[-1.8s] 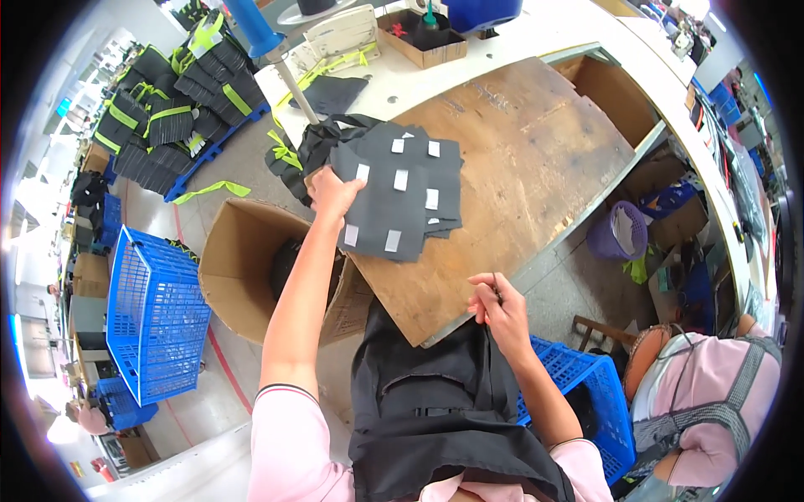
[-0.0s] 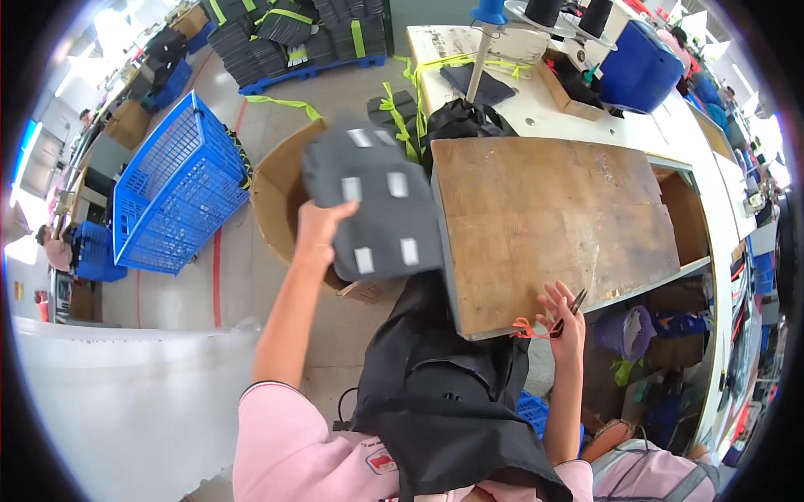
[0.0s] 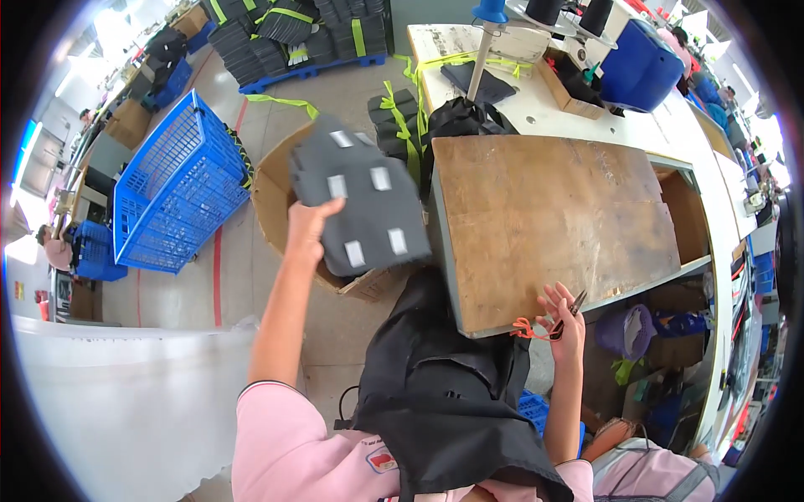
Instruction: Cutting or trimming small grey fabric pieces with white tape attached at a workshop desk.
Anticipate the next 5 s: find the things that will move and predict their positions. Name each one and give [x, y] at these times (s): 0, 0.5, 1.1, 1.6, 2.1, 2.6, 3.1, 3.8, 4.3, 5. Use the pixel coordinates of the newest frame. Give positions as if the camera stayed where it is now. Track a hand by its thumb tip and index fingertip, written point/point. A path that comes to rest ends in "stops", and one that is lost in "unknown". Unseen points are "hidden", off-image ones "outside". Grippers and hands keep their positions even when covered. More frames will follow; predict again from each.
stack of grey fabric pieces with white tape: [358, 198] [351, 235] hidden hidden hidden hidden hidden hidden hidden hidden
thread snips with orange cord: [568, 315] [568, 382] [528, 283] [539, 253] [595, 317] [618, 361] [587, 419] [469, 446] stops
left hand: [345, 202]/[339, 191] [348, 265]/[324, 252] [488, 259]/[504, 228] [506, 240]/[524, 208] [551, 250]/[546, 230] [571, 263]/[577, 241] [635, 275]/[653, 275] [527, 452]/[533, 459] [504, 447]/[529, 434] [514, 452]/[527, 437]
right hand: [565, 298]/[559, 284] [571, 366]/[566, 357] [523, 279]/[534, 270] [530, 260]/[550, 247] [599, 316]/[601, 304] [625, 352]/[621, 342] [595, 409]/[590, 405] [478, 448]/[466, 447] [480, 448]/[455, 454] [485, 447]/[475, 448]

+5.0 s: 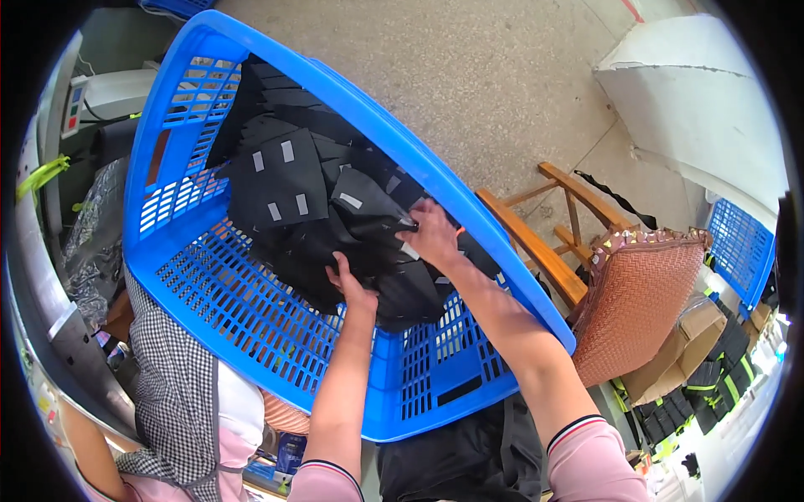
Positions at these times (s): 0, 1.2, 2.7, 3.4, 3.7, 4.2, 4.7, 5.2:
thread snips with orange cord: [437, 218] [399, 278] outside outside outside outside [501, 500] outside
bundle of grey fabric pieces with white tape: [345, 226] [335, 265] outside outside outside outside [497, 501] [498, 501]
left hand: [338, 252]/[331, 267] [330, 277]/[353, 264] outside outside outside outside outside [492, 498]/outside
right hand: [401, 233]/[412, 216] [376, 305]/[370, 281] outside outside outside outside outside/[488, 499] outside

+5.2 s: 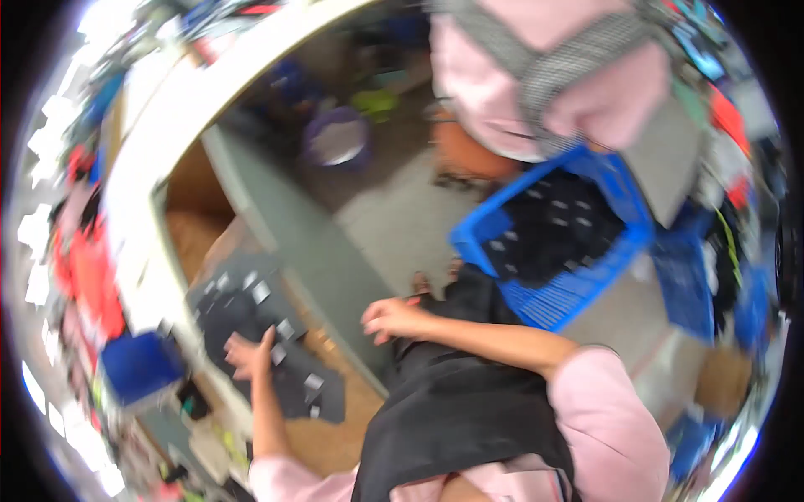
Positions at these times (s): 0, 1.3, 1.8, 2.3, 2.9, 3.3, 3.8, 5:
thread snips with orange cord: [392, 310] [356, 322] [312, 343] [268, 368] [302, 369] [328, 330] [370, 311] [555, 257]
small bunch of grey fabric pieces: hidden [198, 344] [201, 394] [249, 386] [243, 429] [242, 387] hidden hidden
left hand: [273, 331]/[233, 336] [198, 351]/[193, 352] [204, 413]/[200, 408] [268, 384]/[255, 400] [257, 436]/[248, 437] [249, 410]/[246, 405] [231, 384]/[204, 404] [511, 218]/[505, 210]
right hand: [368, 328]/[365, 325] [345, 338]/[345, 338] [304, 360]/[305, 358] [263, 385]/[266, 379] [282, 367]/[289, 372] [315, 342]/[317, 344] [358, 323]/[353, 326] [554, 250]/[559, 259]

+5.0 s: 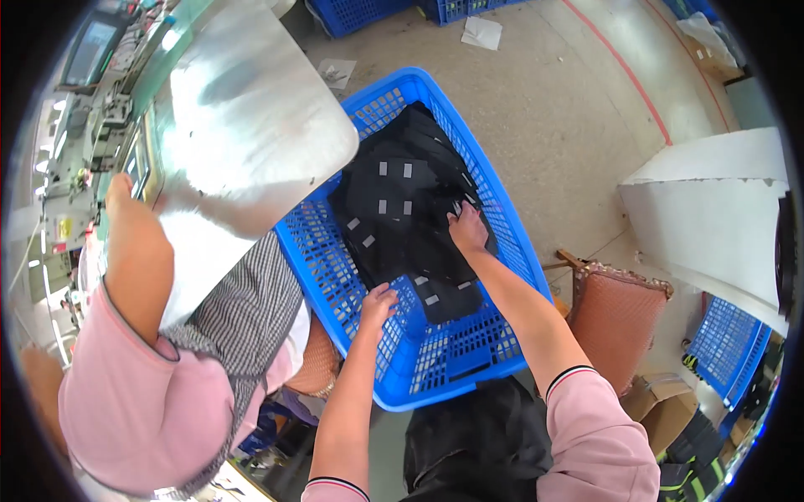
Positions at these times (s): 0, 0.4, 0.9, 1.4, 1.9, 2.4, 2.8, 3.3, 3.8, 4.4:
thread snips with orange cord: [461, 211] [453, 209] [472, 215] [463, 208] [464, 210] [457, 204] [443, 201] [455, 262] hidden hidden
bundle of grey fabric pieces with white tape: [402, 201] [402, 201] [422, 198] [411, 201] [415, 198] [412, 193] [393, 193] [413, 214] [432, 239] [440, 322]
left hand: [395, 292]/[387, 286] [385, 232]/[368, 227] [408, 208]/[388, 207] [412, 228]/[378, 216] [431, 186]/[399, 185] [448, 199]/[406, 184] [408, 199]/[405, 199] [424, 230]/[422, 226] [447, 281]/[448, 247] [480, 334]/[471, 294]
right hand: [450, 215]/[465, 202] [414, 204]/[442, 190] [444, 213]/[475, 208] [436, 203]/[460, 200] [447, 206]/[463, 202] [440, 203]/[449, 197] [431, 204]/[424, 199] [435, 206]/[424, 216] [471, 253]/[460, 244] [492, 319]/[466, 301]

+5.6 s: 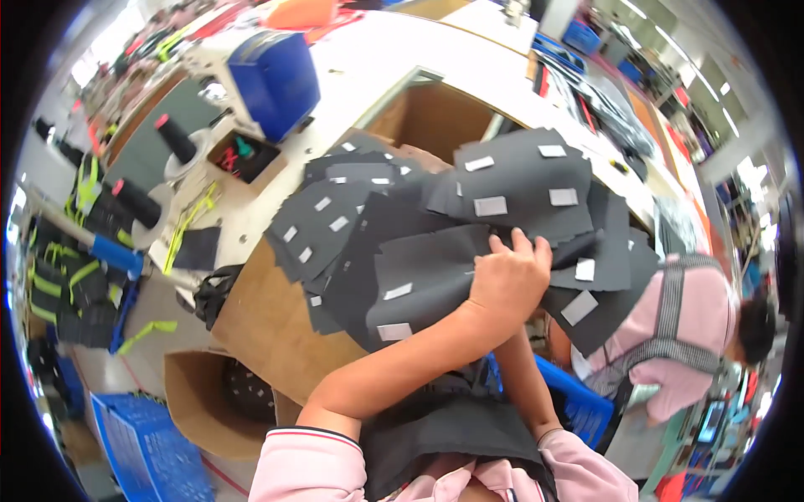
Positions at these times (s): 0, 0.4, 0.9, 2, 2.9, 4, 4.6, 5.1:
thread snips with orange cord: hidden hidden [408, 282] [377, 259] [389, 261] [401, 263] [394, 260] [369, 335]
bundle of grey fabric pieces with white tape: [496, 245] [356, 225] [336, 237] [328, 233] stops
single grey fabric piece with four white tabs: [425, 286] [335, 267] [325, 260] [334, 264] [348, 275] [368, 270] [359, 269] [352, 378]
wooden stool with brown woven cushion: hidden hidden hidden hidden hidden [355, 453] [363, 486] hidden
left hand: [524, 268]/[534, 241] [381, 228]/[380, 213] [362, 245]/[360, 210] [345, 349]/[320, 337] [311, 449]/[303, 454] [384, 448]/[382, 444] [354, 442]/[352, 439] [306, 388]/[262, 371]
right hand: [514, 274]/[504, 255] [374, 231]/[365, 217] [415, 262]/[403, 265] [369, 273]/[368, 242] [375, 263]/[384, 261] [389, 261]/[394, 258] [380, 260]/[388, 258] [362, 353]/[353, 344]

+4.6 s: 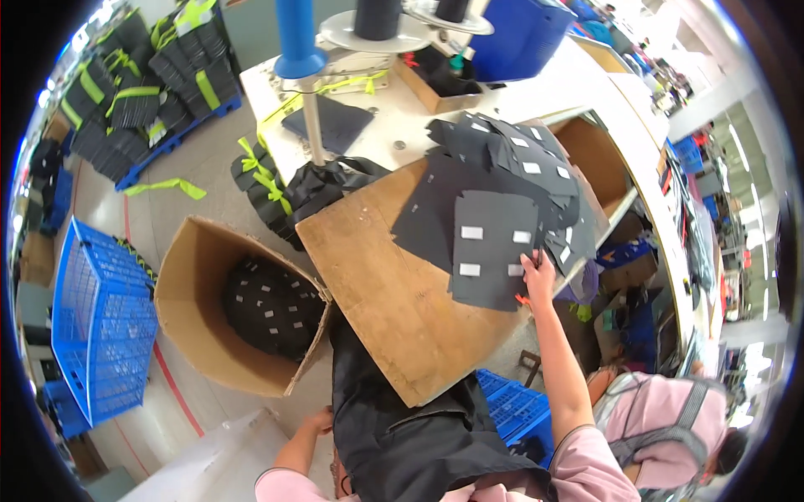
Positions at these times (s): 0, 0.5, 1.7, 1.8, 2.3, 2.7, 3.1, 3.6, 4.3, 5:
thread snips with orange cord: [535, 264] [514, 328] [457, 401] [456, 399] [459, 397] [457, 395] [472, 387] [468, 381] [466, 389] [497, 390]
single grey fabric piece with four white tabs: [494, 250] [458, 366] [432, 425] [432, 424] [438, 423] [438, 421] [436, 419] [430, 417] [443, 413] [432, 385]
left hand: [346, 415]/[342, 409] [418, 357]/[387, 308] [434, 390]/[437, 371] [435, 389]/[438, 370] [438, 389]/[441, 368] [433, 387]/[442, 364] [447, 404]/[438, 380] [439, 394]/[437, 377] [443, 400]/[445, 368] [417, 368]/[413, 339]
right hand: [523, 256]/[528, 258] [495, 344]/[486, 328] [458, 409]/[465, 394] [458, 407]/[464, 394] [468, 403]/[471, 393] [463, 403]/[469, 393] [456, 391]/[464, 383] [458, 380]/[462, 362] [471, 396]/[478, 385] [483, 389]/[484, 376]

